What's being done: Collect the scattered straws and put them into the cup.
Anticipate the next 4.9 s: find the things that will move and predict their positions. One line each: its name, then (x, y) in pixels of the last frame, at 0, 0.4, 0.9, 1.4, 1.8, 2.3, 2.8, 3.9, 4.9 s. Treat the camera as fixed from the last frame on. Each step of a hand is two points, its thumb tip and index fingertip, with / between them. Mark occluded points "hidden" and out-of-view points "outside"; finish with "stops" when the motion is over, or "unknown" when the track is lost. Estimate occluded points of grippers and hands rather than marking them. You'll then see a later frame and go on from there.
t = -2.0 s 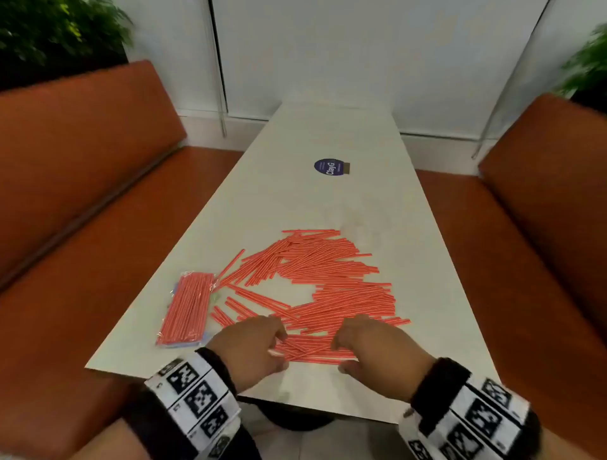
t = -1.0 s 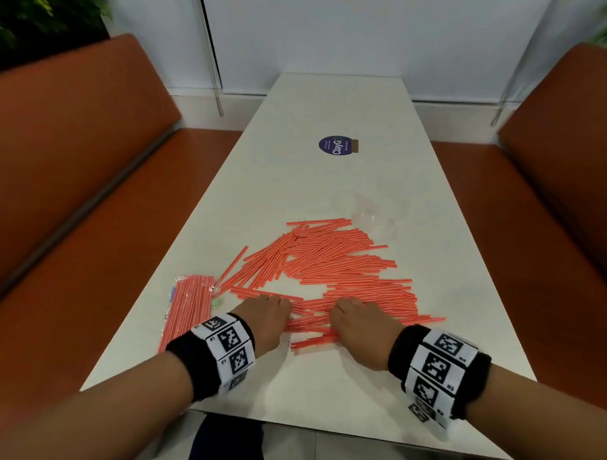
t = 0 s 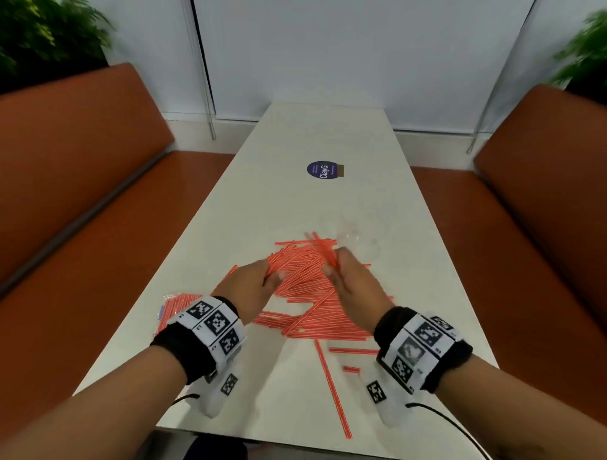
bunch of red straws: (327, 256) (424, 204) (393, 134) (366, 200) (366, 200) (366, 200) (366, 200) hidden hidden
bunch of red straws: (272, 268) (301, 243) (312, 209) (311, 210) (332, 202) (347, 216) (343, 231) (362, 212) hidden
left hand: (285, 268)/(265, 287) (316, 243)/(305, 258) (320, 208)/(312, 227) (321, 209)/(311, 226) (330, 172)/(339, 196) (356, 201)/(367, 216) (332, 190)/(350, 196) (350, 227)/(349, 221) (329, 386)/(340, 371)
right hand: (320, 263)/(327, 276) (435, 158)/(427, 195) (402, 107)/(393, 127) (359, 171)/(363, 172) (341, 213)/(347, 215) (342, 234)/(337, 234) (335, 237)/(333, 236) (361, 213)/(370, 216) (382, 380)/(370, 342)

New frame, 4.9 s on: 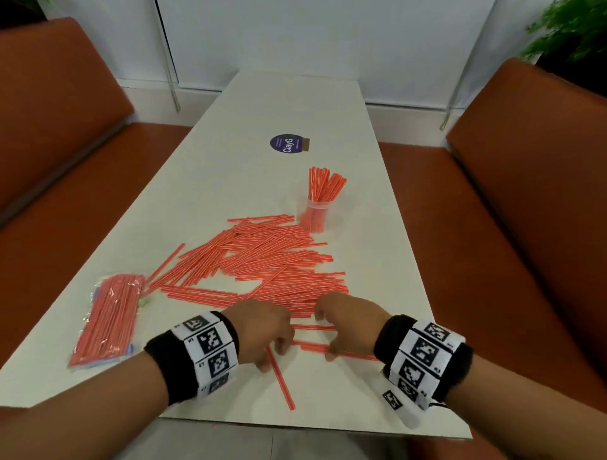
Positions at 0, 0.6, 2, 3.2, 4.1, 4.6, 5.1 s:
bunch of red straws: (315, 347) (296, 332) (316, 225) (276, 179) (294, 215) (336, 162) hidden
left hand: (271, 362)/(285, 346) (250, 321)/(266, 323) (268, 259)/(266, 270) (282, 171)/(288, 194) (295, 173)/(310, 186) (279, 256)/(277, 239) (277, 269)/(277, 247)
right hand: (325, 354)/(317, 317) (327, 327)/(328, 328) (310, 225)/(315, 246) (291, 199)/(267, 207) (281, 214)/(273, 221) (324, 150)/(325, 160) (314, 177)/(326, 149)

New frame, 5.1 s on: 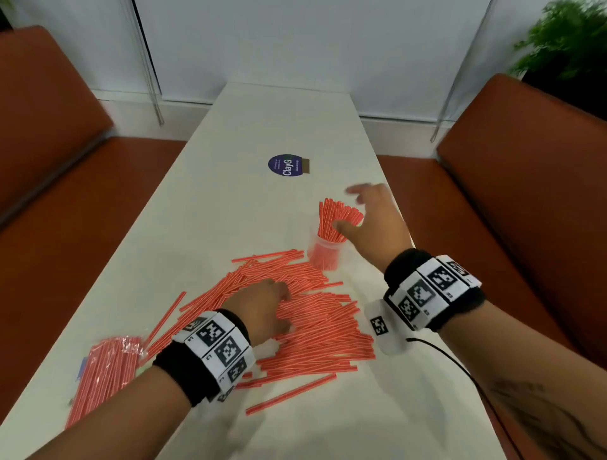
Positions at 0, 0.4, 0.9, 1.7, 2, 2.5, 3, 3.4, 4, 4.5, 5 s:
bunch of red straws: (318, 349) (306, 354) (302, 340) (301, 250) (288, 260) (273, 260) (298, 272) (304, 288) (307, 260) (327, 252) (355, 196)
left hand: (296, 324)/(292, 294) (293, 392)/(294, 335) (287, 340)/(293, 330) (320, 254)/(300, 244) (298, 249)/(297, 256) (259, 229)/(264, 230) (310, 244)/(317, 259) (321, 255)/(316, 276) (314, 224)/(321, 236) (336, 224)/(347, 225) (319, 235)/(317, 224)
right hand: (335, 219)/(346, 188) (323, 368)/(307, 329) (301, 348)/(302, 325) (303, 269)/(294, 264) (294, 288)/(287, 269) (314, 275)/(309, 289) (319, 232)/(306, 237) (300, 214)/(292, 205) (298, 304)/(295, 262) (315, 259)/(307, 268) (339, 185)/(342, 194)

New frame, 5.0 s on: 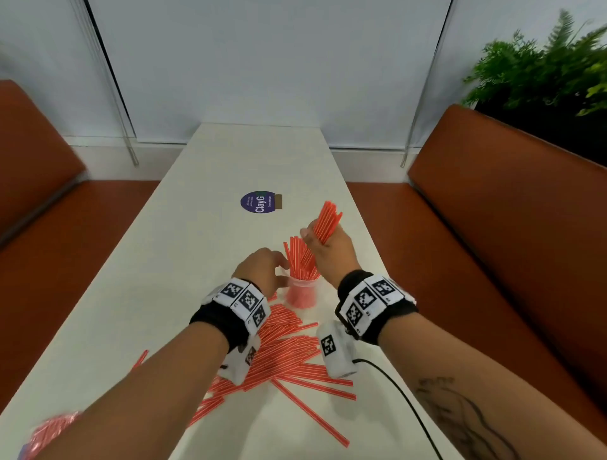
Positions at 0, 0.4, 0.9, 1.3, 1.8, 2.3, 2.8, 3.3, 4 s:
bunch of red straws: (319, 237) (306, 262) hidden hidden hidden hidden hidden hidden hidden
bunch of red straws: hidden hidden hidden hidden hidden hidden hidden (194, 328) (193, 308)
pile of loose red straws: (275, 346) (275, 346) (275, 346) (275, 346) (275, 346) (234, 350) (246, 342) (229, 358) (258, 393)
left hand: (289, 277)/(286, 265) (297, 279)/(293, 268) (223, 343)/(221, 320) (140, 405)/(148, 390) (122, 404)/(117, 389) (175, 370)/(151, 390) (172, 378)/(168, 386) (145, 365)/(144, 356) (159, 347)/(154, 337)
right hand: (302, 227)/(306, 235) (297, 261)/(316, 263) (288, 338)/(292, 329) (177, 435)/(162, 429) (194, 422)/(187, 402) (282, 380)/(288, 370) (294, 387)/(296, 386) (284, 357)/(286, 354) (212, 316)/(243, 324)

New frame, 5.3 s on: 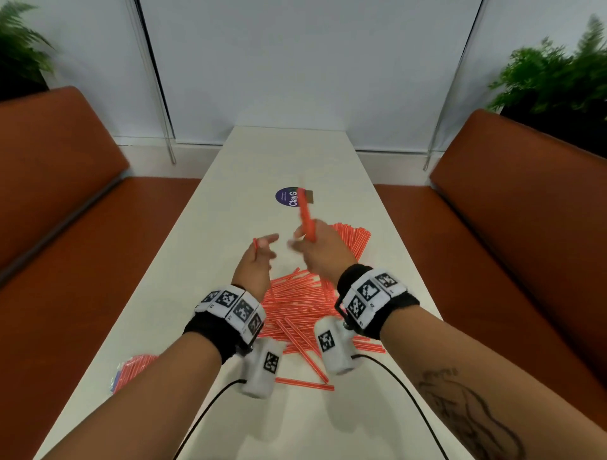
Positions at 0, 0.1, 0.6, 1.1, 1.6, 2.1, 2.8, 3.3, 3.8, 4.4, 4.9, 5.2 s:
bunch of red straws: (309, 228) (291, 251) (338, 229) (337, 259) (342, 270) (347, 260) (354, 233) hidden hidden hidden hidden hidden
bunch of red straws: hidden hidden hidden hidden hidden hidden (324, 337) (324, 337) (324, 337) (302, 338) (297, 348) (292, 339)
left hand: (261, 234)/(280, 235) (267, 220)/(287, 211) (310, 263)/(338, 291) (307, 218)/(324, 224) (339, 225)/(352, 227) (339, 265)/(357, 277) (334, 255)/(331, 240) (346, 257)/(332, 227) (357, 268)/(347, 217) (286, 358)/(294, 311) (289, 373)/(289, 330) (290, 342)/(289, 330)
right hand: (289, 239)/(294, 235) (277, 276)/(283, 266) (323, 207)/(325, 234) (315, 260)/(320, 280) (320, 271)/(334, 286) (327, 252)/(336, 269) (334, 238)/(347, 242) (364, 222)/(367, 209) (354, 241)/(357, 218) (312, 381)/(317, 320) (300, 374)/(302, 330) (297, 345)/(298, 327)

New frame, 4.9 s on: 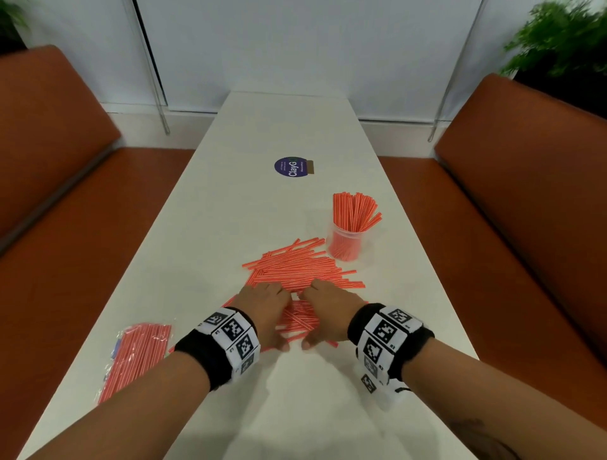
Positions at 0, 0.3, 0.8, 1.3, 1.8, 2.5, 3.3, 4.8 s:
bunch of red straws: (298, 318) (293, 309) (298, 258) (291, 247) (292, 240) (307, 232) (320, 268) (349, 219)
left hand: (290, 341)/(289, 301) (290, 311)/(289, 300) (268, 247)/(247, 223) (301, 238)/(317, 246) (273, 216)/(283, 220) (315, 221)/(322, 234) (344, 235)/(333, 259) (336, 217)/(329, 197)
right hand: (301, 343)/(302, 300) (297, 315)/(298, 297) (304, 271)/(306, 271) (308, 268)/(299, 243) (353, 238)/(346, 247) (325, 242)/(311, 251) (328, 205)/(338, 184) (362, 189)/(366, 170)

